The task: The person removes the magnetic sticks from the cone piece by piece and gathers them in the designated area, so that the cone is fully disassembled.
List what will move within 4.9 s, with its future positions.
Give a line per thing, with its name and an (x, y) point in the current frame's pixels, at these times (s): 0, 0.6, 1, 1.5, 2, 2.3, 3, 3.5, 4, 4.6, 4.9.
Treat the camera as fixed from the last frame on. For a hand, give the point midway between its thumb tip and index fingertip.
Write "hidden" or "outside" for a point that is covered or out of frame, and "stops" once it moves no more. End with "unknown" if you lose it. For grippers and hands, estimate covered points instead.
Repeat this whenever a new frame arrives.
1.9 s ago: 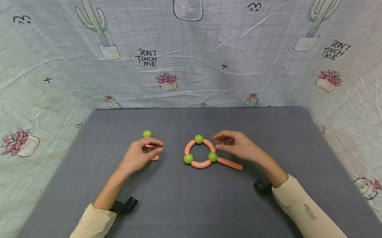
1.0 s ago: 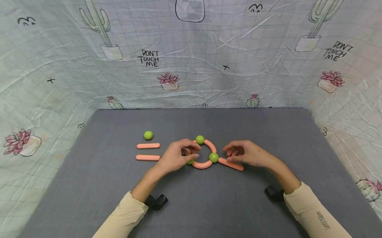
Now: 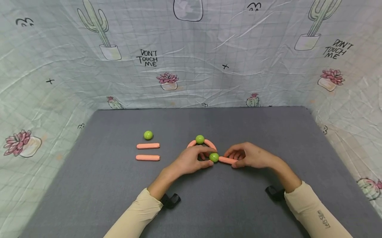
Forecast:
straight salmon-pink magnetic stick: (230, 161) (231, 159) (233, 159) (243, 145) (247, 134) (249, 131) (252, 132) stops
curved salmon-pink magnetic stick: (211, 145) (212, 145) (213, 146) (213, 146) (213, 146) (213, 146) (213, 146) (212, 146) (215, 150) (214, 151) (212, 153)
curved salmon-pink magnetic stick: (191, 144) (191, 143) (193, 144) (193, 144) (193, 144) (193, 144) (193, 144) (193, 144) (197, 140) stops
curved salmon-pink magnetic stick: (204, 166) (205, 166) (207, 167) (207, 167) (207, 167) (207, 167) (207, 167) hidden hidden (196, 161) (194, 159)
green magnetic ball: (200, 139) (200, 139) (202, 140) (202, 140) (202, 140) (202, 140) (202, 140) (201, 141) (208, 139) stops
green magnetic ball: (214, 157) (214, 158) (216, 158) (216, 159) (216, 158) (216, 159) (216, 159) (214, 159) (211, 161) (208, 161) (203, 160)
left hand: (213, 158) (214, 158) (216, 159) (215, 159) (215, 159) (215, 159) (215, 159) (214, 162) (208, 161) (206, 163) (204, 163)
right hand: (227, 163) (229, 161) (231, 160) (241, 145) (247, 133) (249, 131) (252, 130) (252, 125) (236, 134) (215, 153) (209, 158)

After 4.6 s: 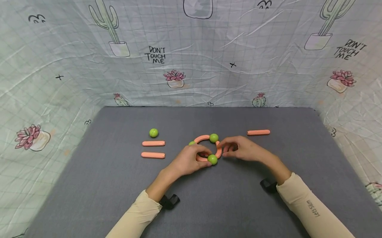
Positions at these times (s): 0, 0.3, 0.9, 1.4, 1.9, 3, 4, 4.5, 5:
curved salmon-pink magnetic stick: (219, 150) (217, 152) (219, 156) (224, 153) (228, 151) stops
curved salmon-pink magnetic stick: (202, 138) (203, 136) (204, 138) (205, 139) (207, 139) (206, 141) stops
curved salmon-pink magnetic stick: (201, 159) (199, 157) (195, 158) (190, 158) (187, 156) (187, 152) (182, 162) hidden hidden
green magnetic ball: (213, 159) (208, 158) (204, 161) (198, 164) (191, 167) (186, 169) stops
left hand: (211, 161) (209, 161) (206, 163) (201, 166) (193, 164) (199, 149) (213, 146) (215, 145) (216, 145)
right hand: (220, 152) (214, 156) (215, 162) (220, 160) (224, 155) (225, 152) (225, 152) stops

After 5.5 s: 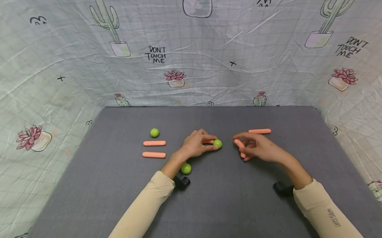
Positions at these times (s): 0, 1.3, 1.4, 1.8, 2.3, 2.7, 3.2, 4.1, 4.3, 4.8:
curved salmon-pink magnetic stick: (241, 147) (271, 145) (274, 144) stops
left hand: (217, 144) (217, 144) (217, 144) (217, 144) (213, 141) (207, 142) (203, 145) stops
right hand: (236, 144) (267, 147) (268, 146) (269, 148) (270, 142) (253, 139) (234, 145) (217, 145) (214, 147) (217, 148)

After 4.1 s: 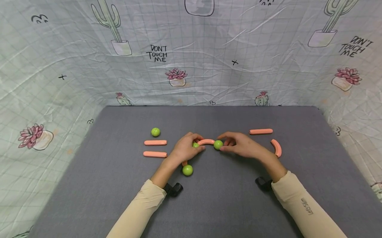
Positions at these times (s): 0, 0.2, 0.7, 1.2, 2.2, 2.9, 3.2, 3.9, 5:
curved salmon-pink magnetic stick: (185, 163) (184, 164) (184, 164) (183, 164) (187, 153) (186, 153) (186, 152) (186, 152) (188, 151)
green magnetic ball: (218, 145) (217, 146) (221, 147) (220, 140) (203, 128) (190, 127) (186, 126) stops
left hand: (204, 144) (203, 145) (202, 144) (202, 145) (195, 147) (194, 147) (193, 147) (194, 147) (197, 146)
right hand: (218, 145) (215, 146) (218, 147) (217, 140) (201, 128) (189, 128) (185, 126) (190, 128) (206, 148)

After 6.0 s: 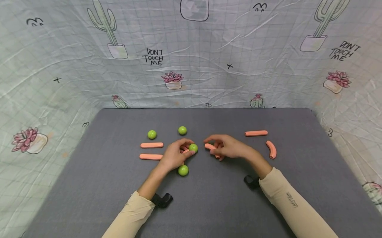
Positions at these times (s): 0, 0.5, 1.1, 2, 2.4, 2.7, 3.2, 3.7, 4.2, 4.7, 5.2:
curved salmon-pink magnetic stick: (213, 148) (224, 146) (240, 147) (261, 146) (264, 146) (265, 146) stops
left hand: (193, 149) (193, 149) (193, 149) (193, 148) (193, 149) (194, 148) (193, 148) (191, 149) (190, 152) (189, 154) (188, 155)
right hand: (206, 148) (217, 147) (234, 152) (251, 147) (258, 148) (258, 150) (256, 153) (250, 143) (236, 143) (221, 145) (209, 148)

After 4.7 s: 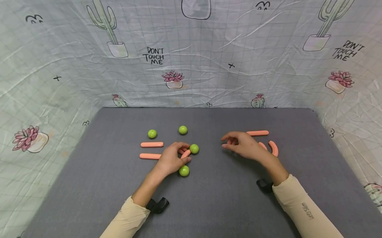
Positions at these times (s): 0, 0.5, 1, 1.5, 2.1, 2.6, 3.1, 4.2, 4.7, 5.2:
green magnetic ball: (194, 149) (194, 149) (195, 149) (196, 150) (197, 149) (197, 147) (197, 146) (194, 131) stops
left hand: (189, 154) (188, 154) (188, 155) (187, 156) (187, 156) (187, 155) (187, 154) (188, 157) (188, 158) (190, 163)
right hand: (221, 144) (209, 148) (197, 149) (193, 151) (194, 151) (195, 149) (195, 146) (191, 131) (191, 130) (198, 135)

